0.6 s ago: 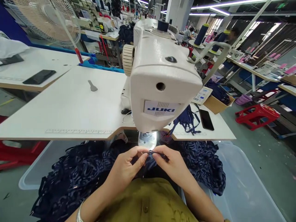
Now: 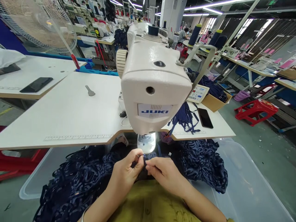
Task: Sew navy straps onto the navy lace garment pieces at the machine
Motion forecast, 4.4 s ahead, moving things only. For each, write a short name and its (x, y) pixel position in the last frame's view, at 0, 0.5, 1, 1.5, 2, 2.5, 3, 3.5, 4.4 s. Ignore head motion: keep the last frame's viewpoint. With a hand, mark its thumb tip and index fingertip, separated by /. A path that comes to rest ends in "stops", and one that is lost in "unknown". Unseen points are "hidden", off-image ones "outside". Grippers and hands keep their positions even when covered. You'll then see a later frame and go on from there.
navy lace garment piece: (145, 169) (150, 170) (151, 170) (151, 168) (150, 170) (149, 171) (149, 170) (151, 168) (154, 157)
navy strap with slider: (157, 151) (163, 148) (154, 161) (164, 149) (166, 151) (168, 157) (165, 148) (159, 135) (153, 139)
left hand: (142, 158)/(143, 155) (142, 166)/(150, 161) (148, 170)/(150, 172) (149, 165)/(149, 164) (150, 162)/(151, 160) (149, 161)/(151, 162) (151, 161)/(148, 162) (146, 159)/(148, 151) (149, 152)/(152, 142)
right hand: (147, 167)/(146, 173) (152, 162)/(146, 162) (154, 160)/(152, 161) (159, 151)/(158, 150) (154, 161)/(155, 158) (154, 162)/(155, 164) (153, 158)/(153, 157) (152, 145)/(153, 146) (151, 128)/(150, 131)

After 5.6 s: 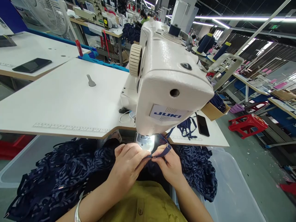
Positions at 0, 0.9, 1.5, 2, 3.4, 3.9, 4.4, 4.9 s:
navy lace garment piece: (149, 170) (149, 172) (148, 163) (152, 159) (153, 156) (153, 170) (166, 177) (156, 165)
navy strap with slider: (166, 150) (169, 159) (155, 138) (153, 139) (151, 140) (153, 138) (150, 154) hidden
left hand: (146, 157)/(150, 154) (148, 161)/(152, 159) (140, 162)/(152, 153) (147, 153)/(151, 144) (144, 154)/(149, 145) (145, 156)/(152, 149) (138, 170)/(143, 171) (149, 166)/(149, 164)
right hand: (153, 157)/(151, 157) (155, 160)/(155, 162) (151, 142)/(153, 141) (153, 130)/(152, 133) (155, 128)/(153, 128) unknown

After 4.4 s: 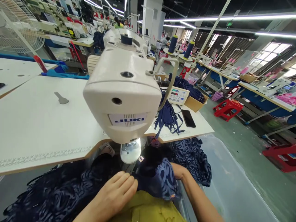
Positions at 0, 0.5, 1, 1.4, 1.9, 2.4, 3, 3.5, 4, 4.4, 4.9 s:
navy lace garment piece: (160, 179) (147, 170) (145, 168) (142, 173) (131, 176) (137, 166) (138, 162) (140, 160) (139, 161) (138, 158) (137, 161)
left hand: (128, 181)/(134, 181) (140, 173)/(141, 172) (141, 173)/(139, 174) (138, 174)/(138, 171) (126, 163)/(126, 159) (126, 163)/(137, 153) (126, 160)/(135, 148) (126, 159)/(134, 147) (127, 159)/(133, 147) (137, 162)/(136, 148) (126, 165)/(136, 151)
right hand: (163, 158)/(163, 157) (150, 152)/(149, 159) (145, 153)/(145, 159) (144, 157)/(142, 160) (137, 160)/(132, 157) (141, 144)/(140, 141) (141, 139)/(140, 140) (140, 140)/(141, 143) (139, 140)/(137, 140) (141, 138)/(142, 140) (141, 140)/(142, 141)

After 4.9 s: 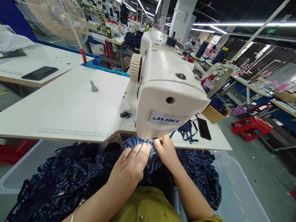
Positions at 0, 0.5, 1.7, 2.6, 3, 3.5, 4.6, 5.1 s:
navy lace garment piece: (150, 158) (151, 158) (154, 153) (155, 184) (146, 182) (153, 168) (145, 159) (146, 158)
left hand: (141, 159)/(151, 148) (142, 157)/(150, 146) (140, 157)/(151, 147) (139, 180)/(151, 162) (150, 163)/(150, 160) (152, 160)/(152, 148) (141, 160)/(151, 154) (141, 159)/(153, 155)

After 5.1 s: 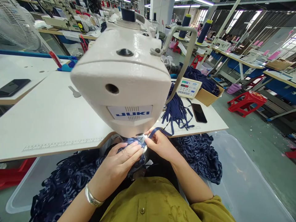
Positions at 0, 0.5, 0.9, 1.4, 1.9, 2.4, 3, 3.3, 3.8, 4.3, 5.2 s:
navy lace garment piece: (138, 155) (140, 159) (142, 158) (143, 158) (140, 159) (142, 159) (143, 157) (142, 158) (144, 164) (148, 175) (143, 159)
navy strap with slider: (160, 129) (166, 123) hidden hidden hidden hidden hidden hidden hidden (159, 131) (162, 126)
left hand: (134, 157)/(145, 151) (141, 154)/(145, 144) (142, 152)/(145, 142) (142, 152)/(145, 141) (140, 153)/(141, 142) (142, 154)/(144, 143) (143, 153)/(145, 142) (142, 153)/(143, 142) (139, 155)/(145, 143) (145, 163)/(147, 161) (136, 155)/(144, 144)
right hand: (146, 140)/(145, 135) (143, 131)/(141, 129) (141, 129)/(139, 127) (140, 128)/(136, 125) (138, 129)/(135, 123) (142, 130)/(136, 130) (141, 126)/(135, 119) (144, 127)/(139, 124) (147, 152)/(149, 157) (151, 159)/(148, 161) (147, 139)/(148, 138)

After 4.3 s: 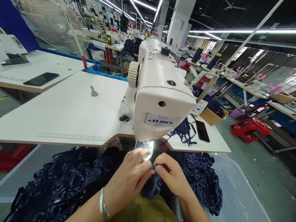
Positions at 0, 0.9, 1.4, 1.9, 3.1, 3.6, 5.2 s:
navy lace garment piece: (152, 182) (148, 165) (149, 164) (152, 158) (143, 152) (140, 148) (139, 149)
navy strap with slider: (166, 141) (169, 137) hidden hidden (170, 136) (170, 135) hidden
left hand: (150, 169)/(151, 168) (142, 160)/(151, 150) (144, 158)/(151, 148) (143, 157)/(149, 147) (138, 162)/(150, 152) (134, 160)/(148, 152) (134, 161)/(144, 149)
right hand: (156, 166)/(153, 167) (154, 146)/(154, 146) (153, 143)/(154, 143) (164, 149)/(166, 151) (154, 148)/(153, 146) (153, 143)/(149, 147) (153, 142)/(153, 150)

